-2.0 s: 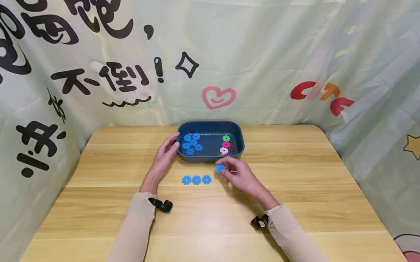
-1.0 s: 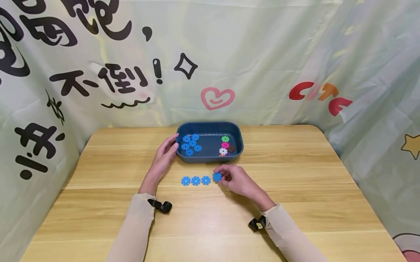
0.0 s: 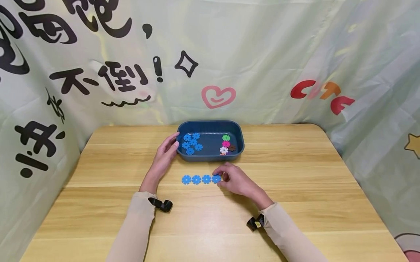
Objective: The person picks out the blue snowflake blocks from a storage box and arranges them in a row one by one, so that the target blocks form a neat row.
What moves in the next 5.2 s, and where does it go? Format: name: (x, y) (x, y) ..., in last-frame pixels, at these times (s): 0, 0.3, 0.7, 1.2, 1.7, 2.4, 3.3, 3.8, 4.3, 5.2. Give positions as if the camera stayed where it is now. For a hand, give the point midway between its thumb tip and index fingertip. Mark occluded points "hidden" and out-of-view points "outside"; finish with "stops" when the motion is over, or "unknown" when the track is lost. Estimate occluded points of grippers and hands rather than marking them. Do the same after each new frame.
blue snowflake block: (198, 147) (198, 147) (198, 147) (198, 147) (198, 147) (198, 147) (199, 144) (206, 139) (209, 139) (215, 150)
right hand: (219, 181) (219, 182) (219, 178) (211, 159) (205, 139) (201, 143) (203, 142) (208, 136) (211, 136) (217, 148)

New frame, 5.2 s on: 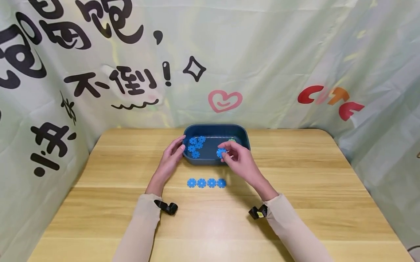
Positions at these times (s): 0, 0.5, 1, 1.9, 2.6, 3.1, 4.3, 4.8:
blue snowflake block: (221, 154) (226, 162) (229, 169) (230, 179) (232, 183) stops
right hand: (223, 152) (227, 163) (232, 171) (234, 182) (234, 185) (234, 185) (228, 179) (219, 157)

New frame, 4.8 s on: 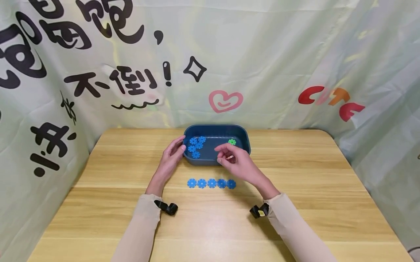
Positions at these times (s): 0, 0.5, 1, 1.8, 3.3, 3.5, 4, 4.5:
blue snowflake block: (201, 140) (201, 140) (201, 140) (201, 140) (203, 142) (205, 140) (209, 140) (211, 140)
right hand: (219, 157) (212, 145) (207, 139) (204, 140) (208, 140) (209, 138) (211, 137) (213, 138)

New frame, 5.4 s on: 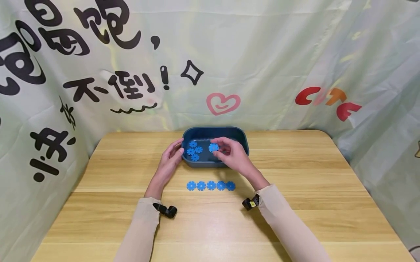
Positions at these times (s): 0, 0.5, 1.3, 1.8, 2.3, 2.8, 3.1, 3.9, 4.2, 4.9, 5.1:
blue snowflake block: (213, 148) (220, 154) (231, 163) (237, 170) (238, 177) (239, 182) (240, 184) stops
right hand: (215, 148) (221, 155) (233, 164) (240, 172) (241, 180) (243, 186) (244, 187) (244, 187) (243, 187) (231, 174) (227, 167)

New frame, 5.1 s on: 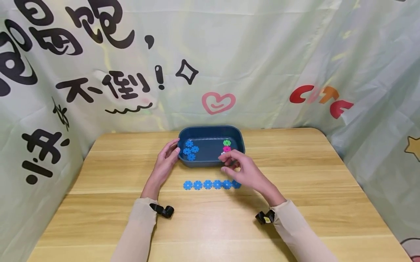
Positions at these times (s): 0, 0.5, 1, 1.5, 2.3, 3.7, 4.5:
blue snowflake block: (195, 149) (195, 149) (195, 149) (195, 149) (195, 149) (198, 141) (206, 144)
right hand: (223, 166) (214, 152) (206, 144) (200, 142) (198, 149) (200, 139) (207, 142)

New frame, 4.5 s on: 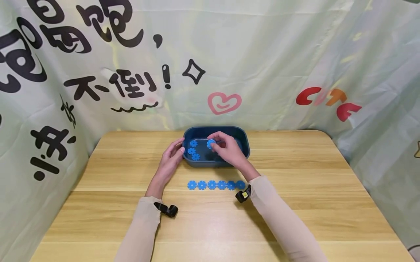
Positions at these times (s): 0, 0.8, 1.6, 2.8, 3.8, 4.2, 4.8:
blue snowflake block: (211, 144) (221, 152) (233, 163) (250, 176) (251, 184) stops
right hand: (213, 142) (223, 153) (235, 165) (254, 179) (255, 187) stops

